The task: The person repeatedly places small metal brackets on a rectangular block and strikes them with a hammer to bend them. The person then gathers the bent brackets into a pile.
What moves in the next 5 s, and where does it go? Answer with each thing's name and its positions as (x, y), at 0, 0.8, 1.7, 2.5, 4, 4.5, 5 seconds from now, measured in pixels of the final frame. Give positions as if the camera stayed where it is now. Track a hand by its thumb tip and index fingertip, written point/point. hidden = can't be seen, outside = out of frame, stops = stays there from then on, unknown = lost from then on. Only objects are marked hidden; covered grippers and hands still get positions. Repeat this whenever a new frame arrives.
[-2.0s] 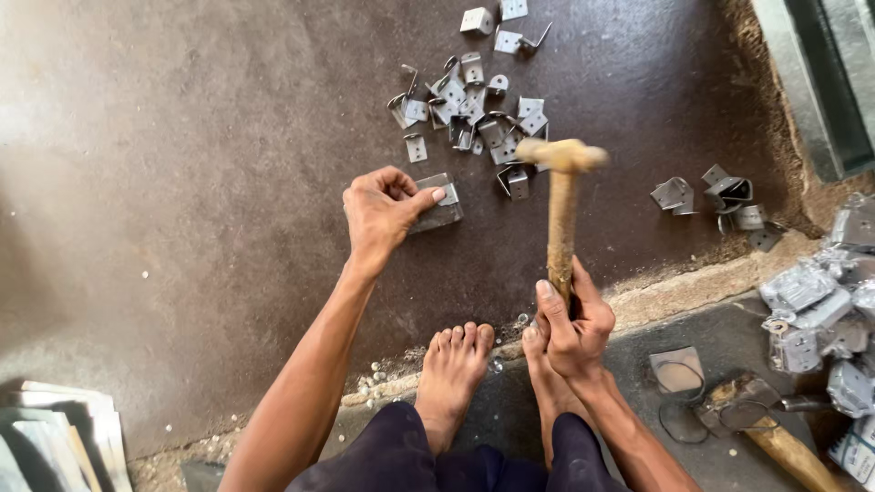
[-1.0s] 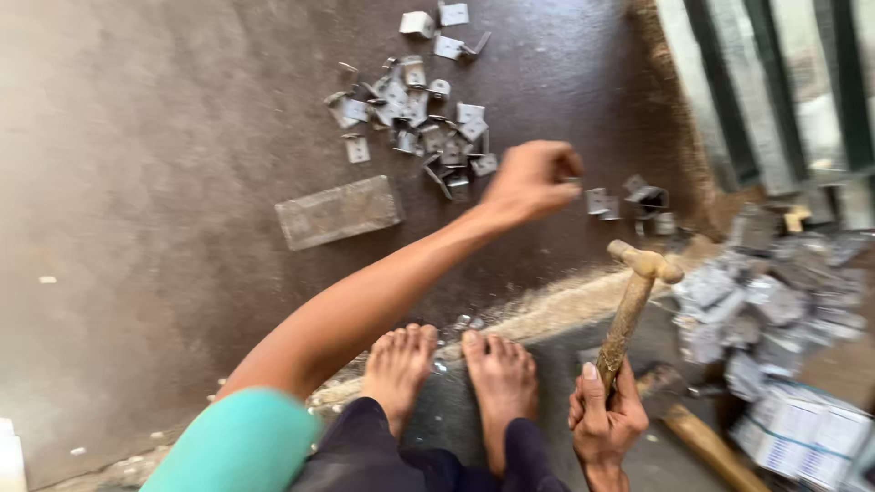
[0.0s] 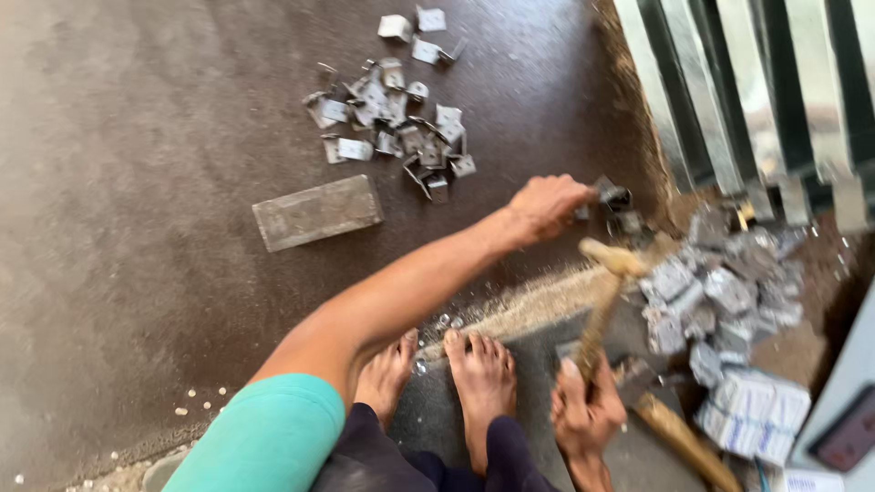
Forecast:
small wooden-handled ball-peen hammer: (597, 321) (446, 246) (541, 291) (419, 251) (460, 256) (577, 329) (627, 322)
small metal bracket: (582, 210) (369, 209) hidden hidden hidden hidden hidden
small metal bracket: hidden hidden (402, 193) (357, 203) hidden hidden hidden
small metal bracket: (582, 204) (582, 204) (582, 204) (582, 204) (382, 222) hidden hidden
left hand: (575, 216)/(596, 195) (362, 205)/(343, 212) (408, 191)/(403, 191) (345, 201)/(328, 213) (368, 216)/(350, 226) (587, 220)/(599, 188) (582, 216)/(580, 205)
right hand: (565, 370)/(575, 341) (446, 295)/(452, 267) (527, 342)/(534, 310) (429, 298)/(437, 264) (463, 303)/(465, 287) (550, 372)/(557, 346) (596, 369)/(604, 344)

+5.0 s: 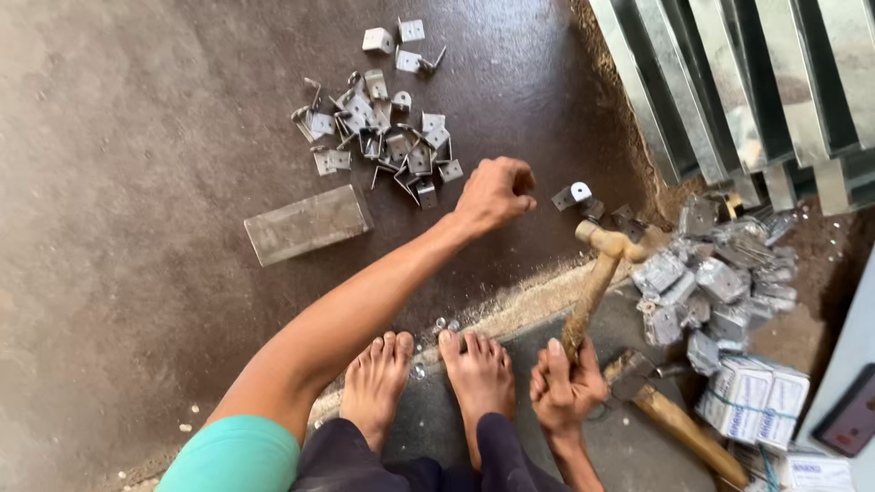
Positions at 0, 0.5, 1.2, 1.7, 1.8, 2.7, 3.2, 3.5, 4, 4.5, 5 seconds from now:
small wooden-handled ball-peen hammer: (588, 303) (593, 311) (629, 322) (622, 329) (581, 321) (403, 264) (572, 304) (534, 299) (420, 257) (404, 248) (615, 327)
small metal bracket: hidden (560, 212) (560, 212) (540, 209) (464, 207) (336, 224) hidden hidden hidden hidden hidden
small metal bracket: hidden (549, 199) (549, 199) (549, 199) (549, 199) (549, 199) (431, 208) (361, 213) (298, 239) (316, 228) hidden
left hand: (543, 204)/(540, 193) (517, 200)/(523, 180) (542, 211)/(545, 194) (558, 208)/(556, 193) (461, 203)/(463, 194) (337, 216)/(321, 224) (560, 174)/(555, 165) (377, 191)/(387, 184) (326, 221)/(308, 226) (322, 222)/(307, 227) (583, 195)/(608, 190)
right hand: (561, 351)/(568, 327) (551, 354)/(558, 332) (571, 362)/(589, 332) (574, 377)/(592, 345) (546, 364)/(555, 336) (419, 310)/(427, 277) (543, 360)/(554, 332) (517, 347)/(523, 321) (427, 312)/(430, 284) (414, 301)/(423, 272) (585, 374)/(596, 347)

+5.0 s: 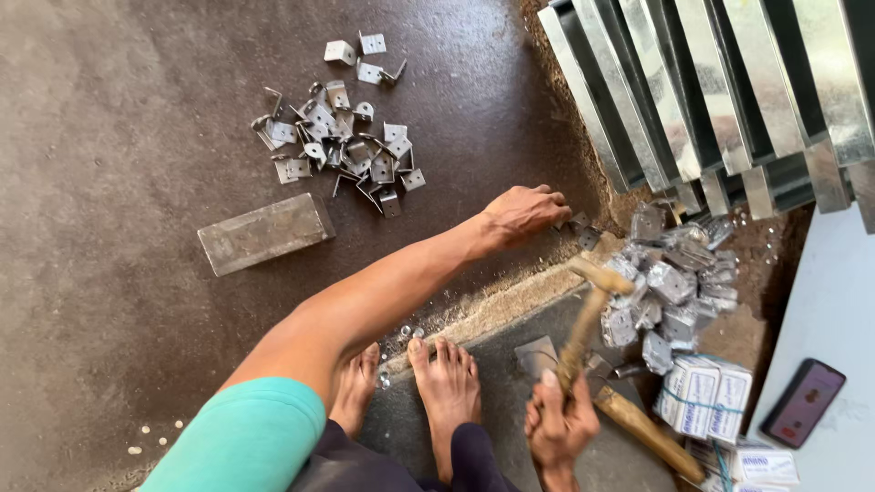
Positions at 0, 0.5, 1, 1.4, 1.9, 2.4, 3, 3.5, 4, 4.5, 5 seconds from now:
small wooden-handled ball-peen hammer: (580, 332) (548, 305) (607, 316) (519, 308) (387, 274) (593, 330) (441, 280) (499, 314) (525, 321) (405, 270) (589, 371)
small metal bracket: hidden hidden hidden (338, 233) (319, 241) (321, 203) (321, 203) hidden hidden hidden hidden
small metal bracket: hidden hidden hidden hidden (553, 242) (562, 224) (315, 244) (323, 203) (323, 203) hidden hidden
small metal bracket: hidden hidden hidden hidden hidden hidden (552, 242) (552, 242) (431, 224) (314, 243) hidden
small metal bracket: hidden hidden hidden hidden (564, 254) (564, 254) (564, 254) (564, 254) (564, 254) (564, 254) (581, 237)
left hand: (546, 208)/(569, 204) (516, 247)/(537, 233) (543, 251)/(553, 228) (356, 220)/(352, 224) (322, 233)/(310, 245) (561, 235)/(577, 220) (314, 233)/(294, 249) (438, 219)/(422, 218) (430, 237)/(432, 234) (310, 239)/(289, 258) (563, 236)/(593, 218)
right hand: (553, 379)/(562, 352) (511, 356)/(524, 326) (551, 363)/(568, 330) (497, 359)/(499, 336) (398, 318)/(408, 287) (560, 373)/(574, 342) (437, 330)/(437, 306) (495, 365)/(507, 334) (509, 371)/(513, 347) (406, 313)/(411, 284) (557, 412)/(563, 391)

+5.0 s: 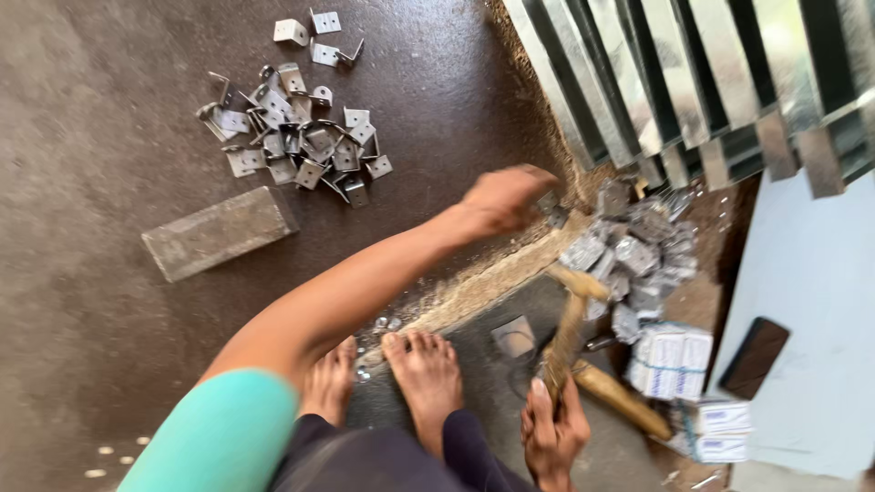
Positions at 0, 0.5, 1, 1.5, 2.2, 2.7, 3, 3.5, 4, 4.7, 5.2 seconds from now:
small wooden-handled ball-peen hammer: (566, 338) (477, 297) (357, 261) (500, 307) (467, 284) (434, 304) (516, 372) (494, 397) stops
bunch of bent metal brackets: (298, 133) (298, 133) (298, 133) (298, 133) (298, 133) (298, 133) (298, 133) (302, 148) (353, 199) (486, 207) (611, 255)
small metal bracket: (547, 201) (284, 233) (258, 238) hidden hidden hidden hidden hidden hidden hidden hidden
small metal bracket: (558, 217) (558, 217) (558, 217) (558, 217) (303, 227) (295, 222) (328, 222) (328, 222) hidden hidden hidden
left hand: (536, 203)/(566, 182) (303, 211)/(295, 209) (267, 221)/(255, 230) (482, 209)/(486, 185) (315, 217)/(294, 213) (289, 214)/(259, 224) (286, 121)/(218, 62) (293, 131)/(230, 74) (328, 249)/(319, 148) (453, 247)/(487, 166) (554, 265)/(612, 216)
right hand: (535, 380)/(541, 359) (468, 349)/(472, 322) (360, 310)/(362, 281) (494, 359)/(502, 330) (458, 343)/(455, 322) (439, 355)/(447, 318) (411, 367)/(434, 342) (278, 82)/(274, 39) (389, 267)/(335, 161) (457, 233)/(465, 194) (553, 263)/(588, 231)

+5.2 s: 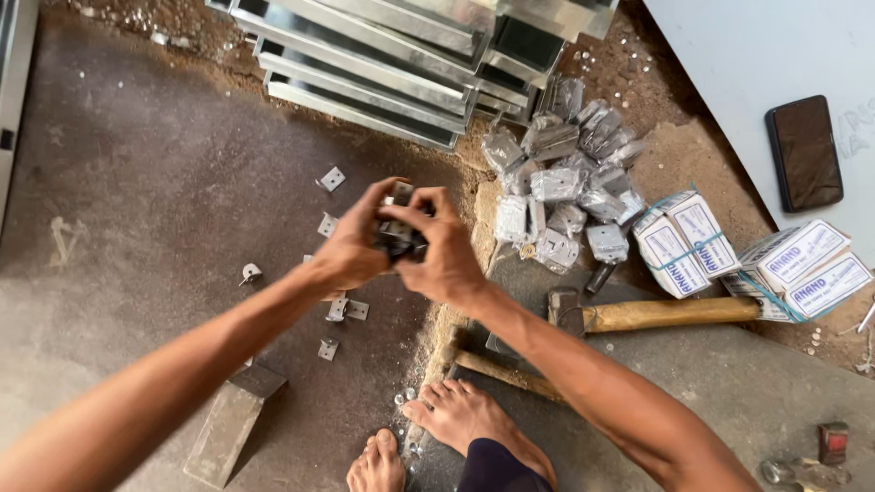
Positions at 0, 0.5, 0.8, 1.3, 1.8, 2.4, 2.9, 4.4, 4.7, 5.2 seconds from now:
bunch of bent metal brackets: (399, 225) (452, 202) (434, 198) (400, 205) (383, 216) (383, 216) (388, 193) (430, 196) (434, 183) (450, 164)
handful of small metal plates: hidden hidden hidden hidden hidden hidden hidden (470, 195) (624, 260) (808, 304)
left hand: (386, 263)/(404, 182) (458, 224)/(449, 155) (423, 235)/(414, 173) (346, 227)/(319, 190) (253, 275)/(216, 259) (335, 320)/(267, 304) (395, 204)/(346, 145) (455, 214)/(397, 160) (461, 197)/(417, 153) (484, 183)/(466, 152)
right hand: (391, 259)/(388, 214) (459, 224)/(447, 188) (464, 212)/(444, 182) (419, 255)/(386, 178) (307, 298)/(277, 266) (305, 221)/(272, 201) (412, 239)/(380, 175) (497, 183)/(486, 171) (657, 264)/(634, 231) (808, 300)/(815, 284)

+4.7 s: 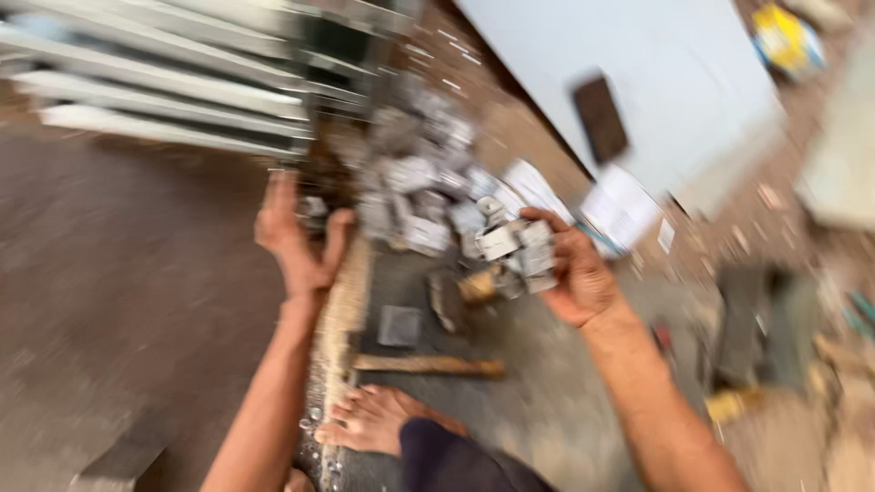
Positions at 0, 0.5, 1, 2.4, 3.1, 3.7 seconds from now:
black smartphone: (599, 119) (599, 119) (599, 119) (599, 119) (583, 66) (588, 52)
bunch of bent metal brackets: (317, 205) (330, 180) (301, 198) stops
handful of small metal plates: (517, 250) (673, 237) (621, 253) stops
left hand: (349, 215)/(289, 177) (370, 195)/(342, 166) (287, 244)/(279, 232) outside (193, 472)/(195, 469) (309, 335)/(308, 319)
right hand: (547, 243)/(523, 213) (672, 233)/(675, 217) (574, 278)/(582, 270) (231, 408)/(220, 376) (527, 89)/(543, 61) (566, 82)/(591, 63)

